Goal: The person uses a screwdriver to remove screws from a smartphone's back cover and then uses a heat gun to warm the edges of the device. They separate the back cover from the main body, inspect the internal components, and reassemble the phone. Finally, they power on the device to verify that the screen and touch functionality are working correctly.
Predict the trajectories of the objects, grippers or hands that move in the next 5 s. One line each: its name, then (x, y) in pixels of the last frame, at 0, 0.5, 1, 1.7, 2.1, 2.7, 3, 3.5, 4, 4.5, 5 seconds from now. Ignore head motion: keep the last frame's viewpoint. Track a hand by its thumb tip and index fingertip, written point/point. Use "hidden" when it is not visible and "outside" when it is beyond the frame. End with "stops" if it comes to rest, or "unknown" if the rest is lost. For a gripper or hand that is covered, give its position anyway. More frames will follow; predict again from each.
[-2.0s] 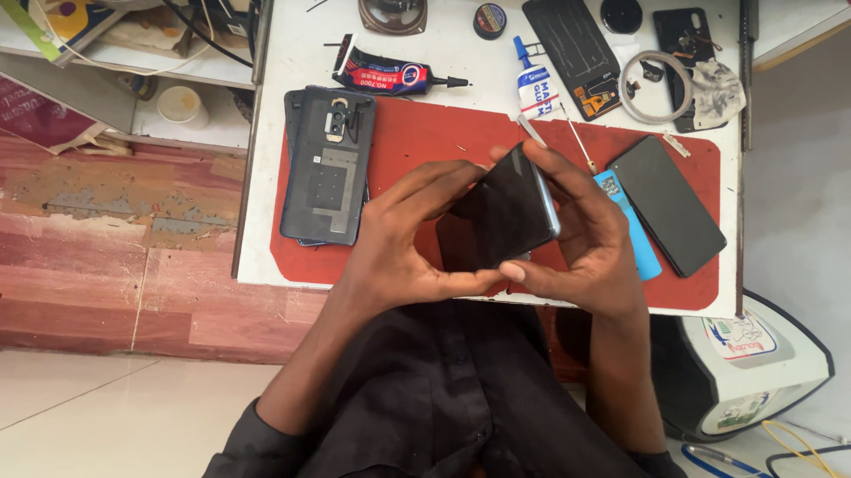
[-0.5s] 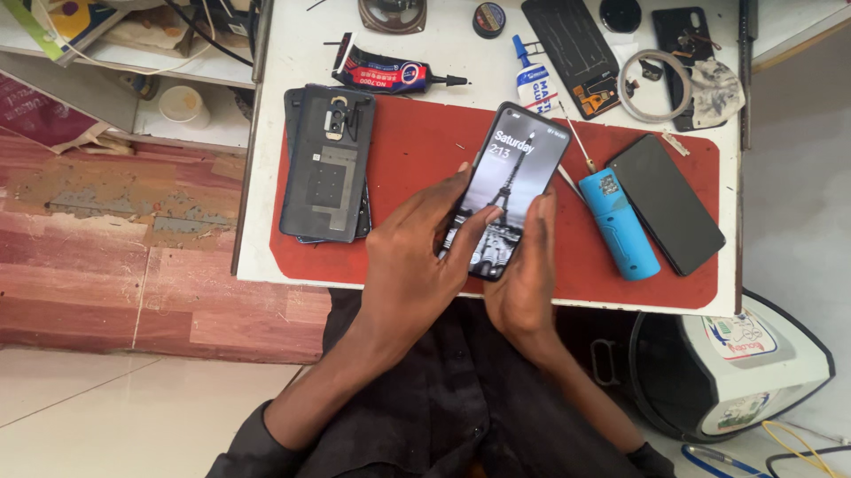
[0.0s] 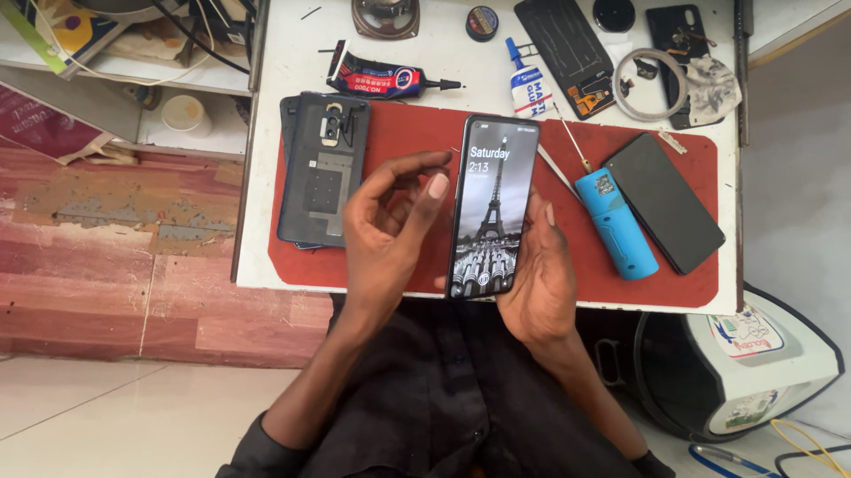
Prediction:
smartphone with Eiffel Tower lock screen: (492, 207) (478, 237) (464, 257) (458, 256) (463, 252) (458, 253) (459, 252) (453, 261) stops
left hand: (443, 182)/(441, 154) (442, 221)/(461, 137) (440, 255)/(464, 138) (424, 253)/(469, 146) (429, 254)/(473, 133) (423, 260)/(473, 141) (420, 255)/(472, 136) (417, 262)/(467, 152) (418, 263)/(466, 157) (417, 251)/(471, 147) (409, 250)/(466, 152)
right hand: (555, 206)/(498, 172) (563, 213)/(467, 196) (556, 217)/(445, 215) (556, 222)/(447, 222) (563, 220)/(452, 222) (559, 223)/(454, 225) (562, 225)/(450, 219) (554, 229)/(446, 229) stops

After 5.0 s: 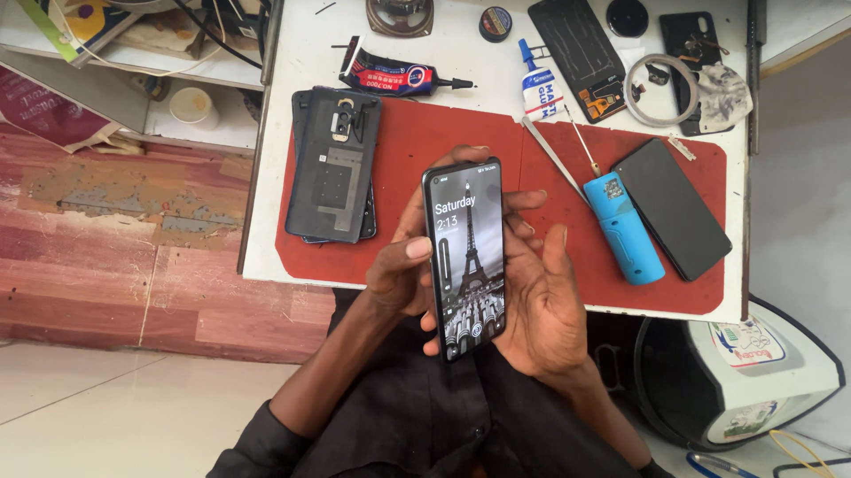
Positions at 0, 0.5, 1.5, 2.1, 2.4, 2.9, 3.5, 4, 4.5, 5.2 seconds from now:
left hand: (426, 247)/(484, 152) (427, 249)/(489, 142) (429, 271)/(479, 159) (440, 270)/(487, 144) (437, 268)/(489, 150) (440, 268)/(493, 142) (449, 267)/(492, 147) (438, 265)/(489, 140) stops
right hand: (573, 232)/(459, 224) (576, 233)/(460, 224) (578, 235)/(456, 227) (588, 234)/(466, 211) (584, 235)/(464, 223) (596, 234)/(470, 212) stops

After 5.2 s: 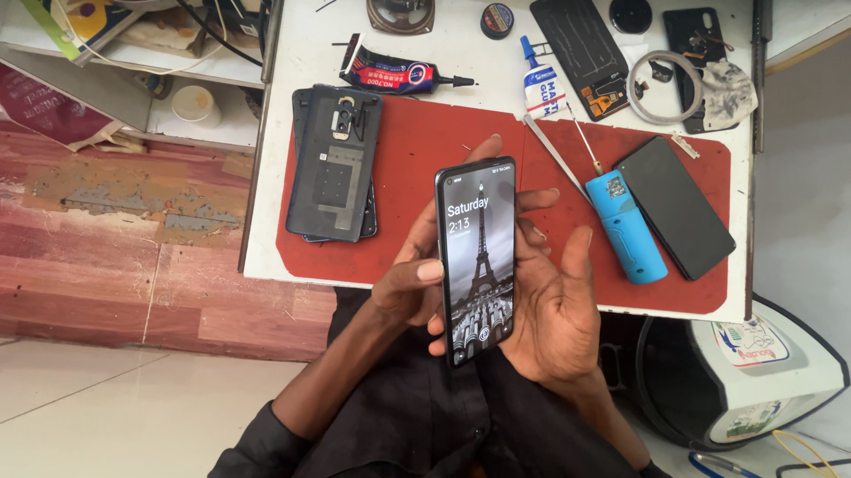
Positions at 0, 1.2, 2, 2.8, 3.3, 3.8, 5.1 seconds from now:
smartphone with Eiffel Tower lock screen: (477, 258) (475, 256) (473, 256) (478, 263) (478, 262) (546, 214) (565, 203)
left hand: (442, 269)/(495, 143) (437, 253)/(493, 144) (436, 233)/(491, 148) (447, 261)/(494, 147) (448, 263)/(495, 144) (488, 214)/(494, 176) (491, 210)/(498, 186)
right hand: (599, 235)/(469, 226) (597, 234)/(472, 222) (588, 231)/(467, 227) (603, 236)/(471, 230) (605, 235)/(472, 234) (482, 268)/(541, 192) (529, 259)/(549, 173)

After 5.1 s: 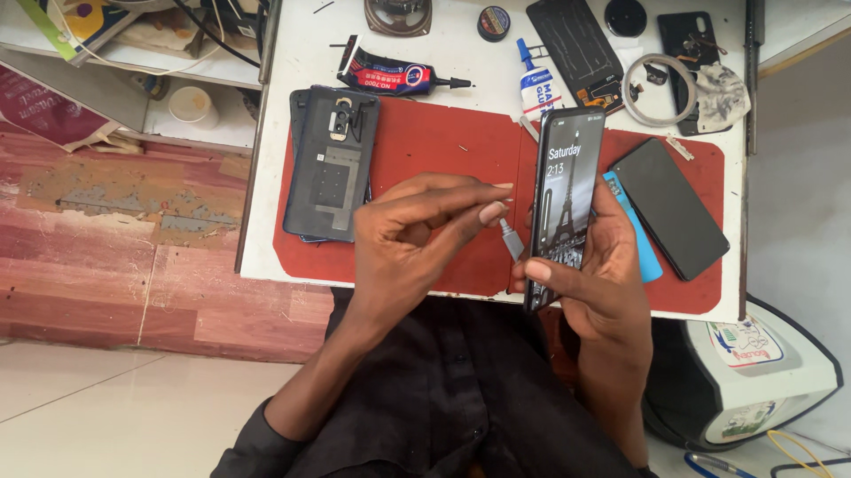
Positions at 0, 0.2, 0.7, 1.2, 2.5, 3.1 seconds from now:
smartphone with Eiffel Tower lock screen: (564, 206) (567, 209) (565, 214) (561, 217) (554, 213) (544, 219)
left hand: (490, 213)/(497, 189) (492, 218)/(499, 194) (496, 229)/(483, 177) (500, 231)/(504, 220) (495, 220)/(498, 198) (493, 217)/(495, 199)
right hand: (528, 262)/(548, 176) (533, 273)/(556, 178) (531, 283)/(556, 175) (532, 284)/(550, 172) (494, 273)/(551, 179) (492, 281)/(540, 182)

